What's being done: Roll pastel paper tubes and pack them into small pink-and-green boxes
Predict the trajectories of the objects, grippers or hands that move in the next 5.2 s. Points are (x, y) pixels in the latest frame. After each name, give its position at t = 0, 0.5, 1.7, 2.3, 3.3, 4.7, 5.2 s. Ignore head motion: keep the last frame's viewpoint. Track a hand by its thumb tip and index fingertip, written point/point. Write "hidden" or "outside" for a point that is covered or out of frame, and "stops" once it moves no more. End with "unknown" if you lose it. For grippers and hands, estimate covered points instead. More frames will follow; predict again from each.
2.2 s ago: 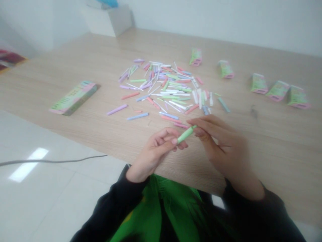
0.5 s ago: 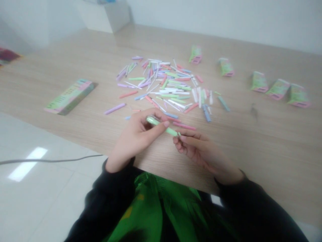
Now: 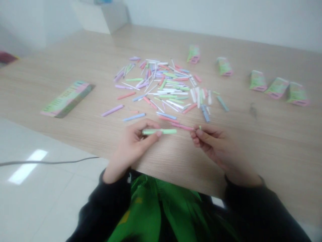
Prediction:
green pen barrel: (159, 132) (166, 136) (170, 134) stops
small green pen plunger: (200, 128) (194, 134) (187, 140) (187, 142) (184, 146) (151, 142) (153, 139)
left hand: (164, 132)/(161, 133) (168, 139)/(167, 130) (183, 140)/(178, 146) (182, 142)/(178, 151) (186, 145)/(180, 156) (149, 140)/(154, 153) (153, 138)/(156, 147)
right hand: (194, 132)/(192, 132) (191, 137)/(188, 141) (193, 139)/(187, 139) (193, 140)/(189, 143) (187, 147)/(185, 147) (165, 95)/(165, 98) (196, 108)/(188, 108)

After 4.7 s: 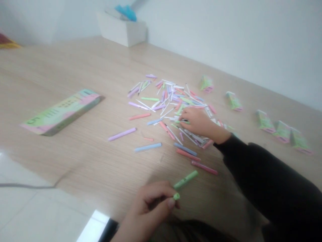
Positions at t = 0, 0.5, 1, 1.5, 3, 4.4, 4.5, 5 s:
green pen barrel: hidden (242, 159) (246, 164) (250, 167) (234, 204) (241, 206) (237, 205) (245, 207)
small green pen plunger: (177, 197) (176, 188) (193, 188) (190, 187) (193, 191) outside (281, 238) (291, 216)
left hand: (178, 198)/(179, 215) (179, 190)/(177, 199) (195, 192)/(192, 199) (190, 193)/(188, 199) (197, 195)/(192, 201) (254, 226)/(231, 239) (238, 201)/(221, 210) (237, 210)/(234, 215)
right hand: (181, 122)/(180, 124) (238, 160)/(225, 156) (226, 172)/(216, 166) (251, 167)/(250, 162) (236, 208)/(223, 206) outside (278, 240)/outside (294, 221)/(293, 227)

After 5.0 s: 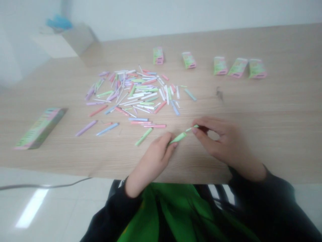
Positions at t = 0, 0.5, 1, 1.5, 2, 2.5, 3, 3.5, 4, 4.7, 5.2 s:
green pen barrel: (177, 138) (168, 140) (156, 129) (144, 133) (127, 130) (165, 140) (163, 141) stops
green pen barrel: hidden hidden hidden hidden hidden hidden hidden hidden hidden (144, 84) (122, 95)
small green pen plunger: (192, 128) hidden hidden hidden hidden hidden (170, 139) hidden hidden (169, 61) (150, 100)
left hand: (175, 143)/(175, 147) (170, 141)/(173, 147) (155, 135)/(158, 135) (148, 134)/(147, 135) (131, 125)/(131, 130) (164, 142)/(166, 137) (167, 140)/(169, 146) (150, 126)/(145, 131) (136, 90)/(132, 88) (143, 95)/(138, 113) (131, 95)/(128, 94)
right hand: (195, 130)/(192, 133) (180, 136)/(164, 128) (161, 125)/(151, 114) (155, 134)/(150, 134) (160, 133)/(157, 130) (177, 126)/(178, 129) (166, 129)/(168, 135) (179, 134)/(178, 138) (190, 143)/(184, 147) (174, 60)/(169, 65) (153, 96)/(151, 98)

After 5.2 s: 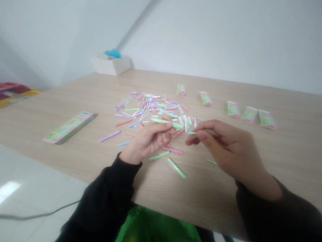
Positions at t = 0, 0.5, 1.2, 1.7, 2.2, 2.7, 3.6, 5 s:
green pen barrel: (168, 123) (175, 127) (172, 135) (173, 136) (171, 133) (166, 130) (163, 127) (165, 130)
small green pen plunger: (192, 133) (190, 127) hidden hidden hidden hidden hidden (181, 134)
left hand: (176, 125)/(171, 123) (175, 124)/(173, 127) (179, 132)/(189, 120) (182, 131)/(191, 122) (182, 132)/(188, 126) (179, 131)/(177, 128) (170, 125)/(169, 123) (187, 132)/(177, 143)
right hand: (196, 131)/(192, 132) (192, 126)/(189, 130) (188, 121)/(187, 127) (189, 120)/(181, 121) (185, 126)/(182, 116) (177, 132)/(174, 133) (179, 136)/(177, 133) (184, 134)/(179, 136)

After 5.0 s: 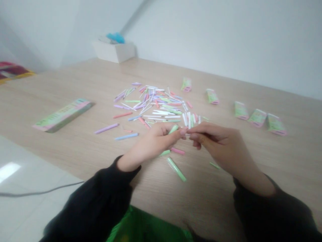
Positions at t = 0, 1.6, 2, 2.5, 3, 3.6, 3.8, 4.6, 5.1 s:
green pen barrel: (173, 130) (164, 120) hidden hidden hidden (96, 116) stops
green pen barrel: hidden hidden hidden hidden (135, 86) (146, 62) (185, 118) (189, 137) (178, 132)
small green pen plunger: (187, 134) (189, 138) (208, 155) (206, 158) (204, 161) (206, 148) (213, 130) hidden hidden
left hand: (195, 133)/(182, 144) (169, 118)/(165, 130) (102, 107)/(99, 109) (110, 98)/(111, 98) (137, 87)/(135, 89) (153, 65)/(163, 77) (172, 125)/(185, 123) (179, 143)/(189, 144) (176, 133)/(181, 136)
right hand: (190, 134)/(185, 136) (193, 134)/(189, 139) (211, 154)/(203, 154) unknown

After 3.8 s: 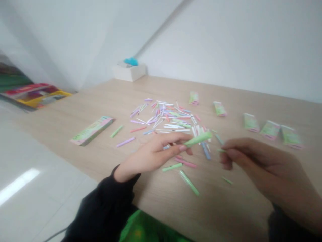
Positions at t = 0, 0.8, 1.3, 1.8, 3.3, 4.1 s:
green pen barrel: (198, 140) (202, 156) (191, 152) (186, 153) (172, 149) (129, 134)
left hand: (187, 146)/(197, 143) (193, 160)/(201, 160) (190, 151)/(194, 153) (189, 151)/(188, 150) (166, 143)/(166, 149) (127, 140)/(127, 138)
right hand: (225, 150)/(219, 153) (206, 151)/(205, 145) (206, 146)/(200, 137) (193, 159)/(188, 157) (230, 148)/(228, 141) (227, 145)/(227, 146)

